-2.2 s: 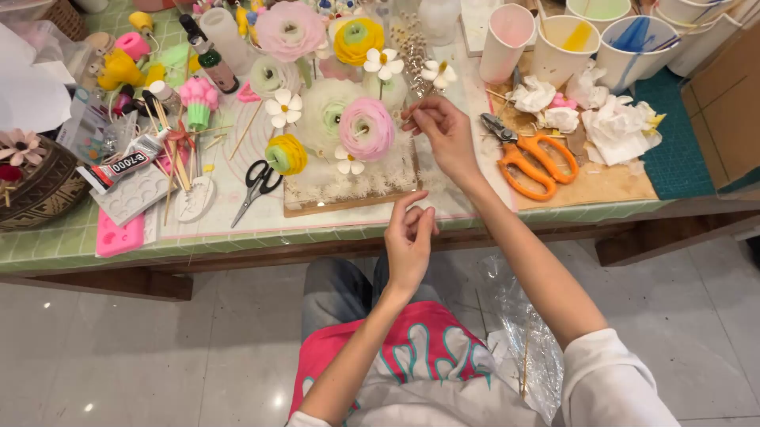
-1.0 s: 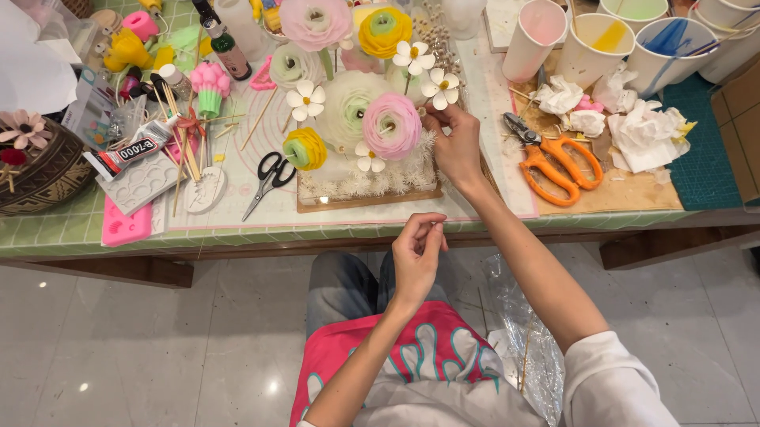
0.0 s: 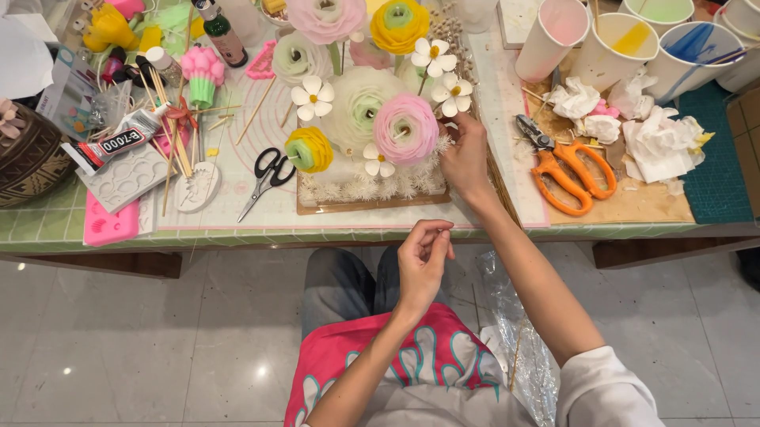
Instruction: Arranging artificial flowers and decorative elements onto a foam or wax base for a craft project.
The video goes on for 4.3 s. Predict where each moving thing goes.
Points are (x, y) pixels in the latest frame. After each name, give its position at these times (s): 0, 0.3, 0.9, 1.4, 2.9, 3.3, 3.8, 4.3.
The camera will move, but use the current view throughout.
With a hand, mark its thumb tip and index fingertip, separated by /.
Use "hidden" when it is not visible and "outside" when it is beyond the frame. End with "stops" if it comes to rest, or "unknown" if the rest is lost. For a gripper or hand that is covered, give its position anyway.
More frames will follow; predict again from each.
left hand: (446, 233)/(451, 228) (447, 234)/(452, 229) (445, 237)/(451, 232) (446, 240)/(453, 235) (441, 243)/(446, 239) stops
right hand: (440, 134)/(432, 113) (441, 139)/(429, 113) (451, 145)/(435, 116) (457, 148)/(441, 119) (473, 115)/(476, 105) (462, 132)/(457, 119) (453, 152)/(443, 127) (454, 145)/(449, 124)

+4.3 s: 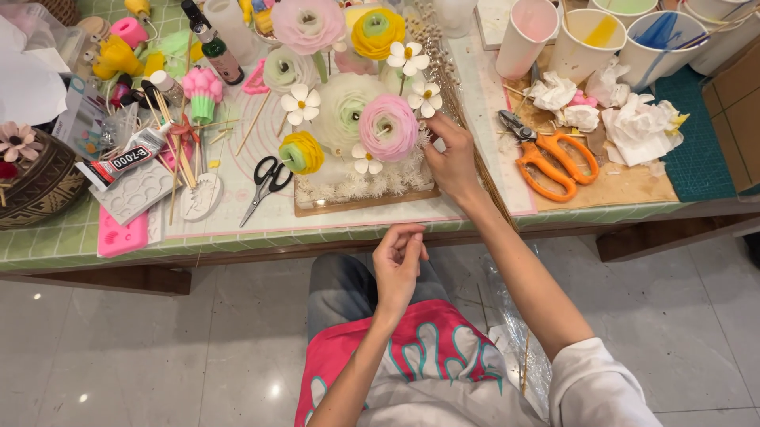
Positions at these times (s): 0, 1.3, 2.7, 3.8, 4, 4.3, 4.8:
small white flower on a stem: (425, 98) (426, 100) (426, 101) (429, 102) (428, 101) (439, 108) (439, 108)

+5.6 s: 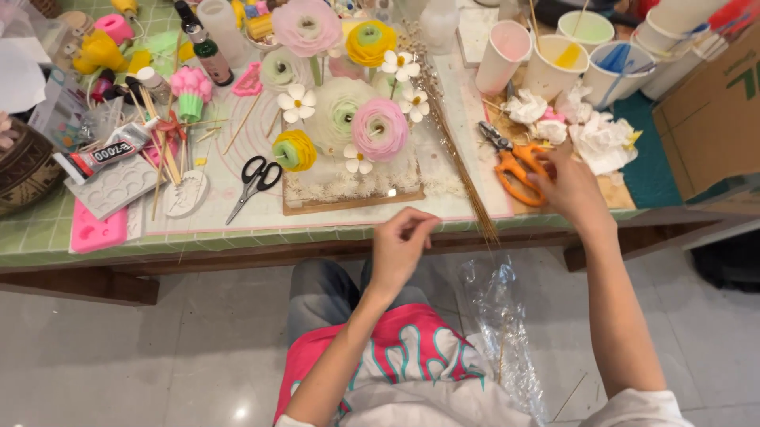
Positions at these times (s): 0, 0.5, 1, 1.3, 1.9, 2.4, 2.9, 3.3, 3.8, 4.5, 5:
orange-handled shears: (518, 166) (521, 147) (485, 153) (496, 150) stops
fluffy white filler sprig: (442, 185) (442, 185) (442, 185) (442, 185) hidden hidden (449, 161) (415, 218) (304, 197) (352, 193) (290, 196)
left hand: (434, 221)/(435, 222) (458, 218)/(451, 218) (438, 233)/(437, 230) (440, 238)/(437, 236) (440, 242)/(439, 239) (441, 245)/(440, 242) (419, 232)/(418, 226) (412, 227)/(405, 219) (315, 199)/(315, 194) (363, 201)/(361, 198) (299, 195)/(296, 196)
right hand: (530, 180)/(542, 154) (531, 163)/(531, 132) (481, 147)/(497, 116) (422, 141)/(417, 130) (423, 144)/(417, 133) (406, 151)/(407, 149) (456, 156)/(451, 157) (421, 217)/(419, 214) (385, 213)/(377, 204) (377, 209)/(377, 203) (386, 213)/(384, 204)

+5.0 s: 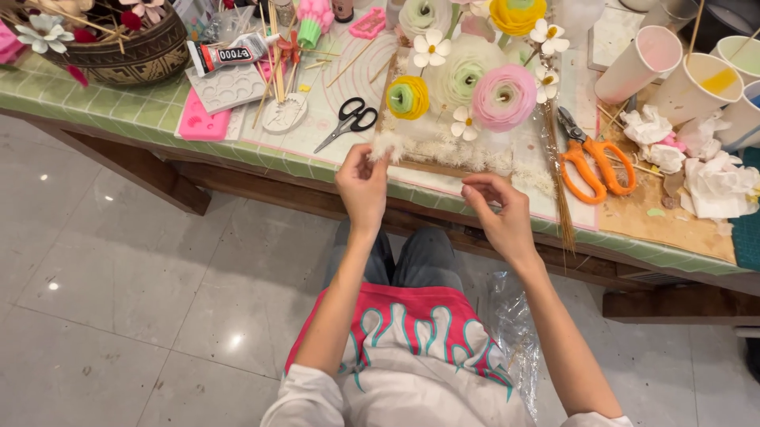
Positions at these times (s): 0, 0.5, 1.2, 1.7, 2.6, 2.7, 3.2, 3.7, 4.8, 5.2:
fluffy white filler sprig: (387, 145) (401, 137) (405, 147) (416, 153) (412, 154) (412, 154) (412, 154) (413, 143) (452, 154) (482, 163)
left hand: (388, 149)/(385, 149) (400, 149)/(396, 138) (407, 160)/(408, 164) (426, 171)/(425, 172) (413, 171)/(414, 166) (415, 173)/(417, 166) (414, 170)/(419, 166) (411, 161)/(417, 159) (448, 174)/(451, 168) (478, 180)/(481, 180)
right hand: (466, 191)/(465, 182) (463, 195)/(461, 187) (445, 182)/(447, 164) (439, 179)/(439, 172) (437, 180)/(437, 175) (438, 181)/(438, 175) (437, 183)/(438, 178) (470, 199)/(472, 194) (537, 166)/(549, 150) (488, 188)/(485, 181)

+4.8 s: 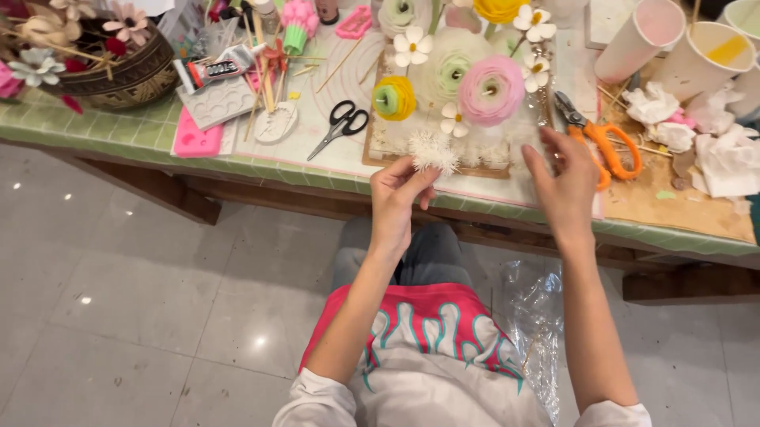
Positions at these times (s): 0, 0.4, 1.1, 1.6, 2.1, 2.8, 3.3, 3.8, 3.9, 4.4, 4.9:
fluffy white filler sprig: (433, 152) (467, 157) (400, 152) (386, 158) (385, 159) (380, 76) (389, 68) (389, 67) (389, 68) hidden hidden
left hand: (434, 171)/(436, 165) (466, 174)/(469, 174) (402, 170)/(405, 167) (388, 174)/(392, 170) (389, 176)/(389, 175) (386, 78)/(384, 85) (397, 101)/(398, 89) (398, 101)/(398, 96) (398, 102)/(399, 95) (398, 102)/(394, 100) (377, 144)/(372, 150)
right hand: (528, 153)/(540, 134) (477, 182)/(475, 175) (523, 141)/(535, 128) (509, 142)/(514, 141) (524, 137)/(515, 130) (512, 147)/(514, 130) (513, 153)/(513, 143) stops

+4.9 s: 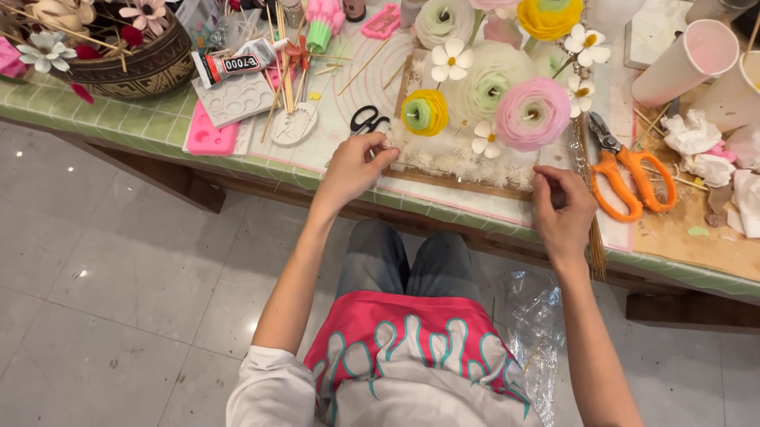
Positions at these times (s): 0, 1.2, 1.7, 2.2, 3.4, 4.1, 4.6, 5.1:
left hand: (396, 152)/(390, 157) (421, 162)/(423, 148) (432, 159)/(431, 154) (433, 183)/(447, 163) (454, 196)/(467, 186) (541, 217)/(540, 212) (404, 148)/(400, 146) (398, 136)/(396, 131)
right hand: (538, 176)/(539, 169) (440, 190)/(443, 164) (451, 196)/(450, 170) (460, 203)/(458, 180) (540, 204)/(550, 184) (551, 226)/(543, 219) (555, 200)/(567, 185) (557, 200)/(563, 194)

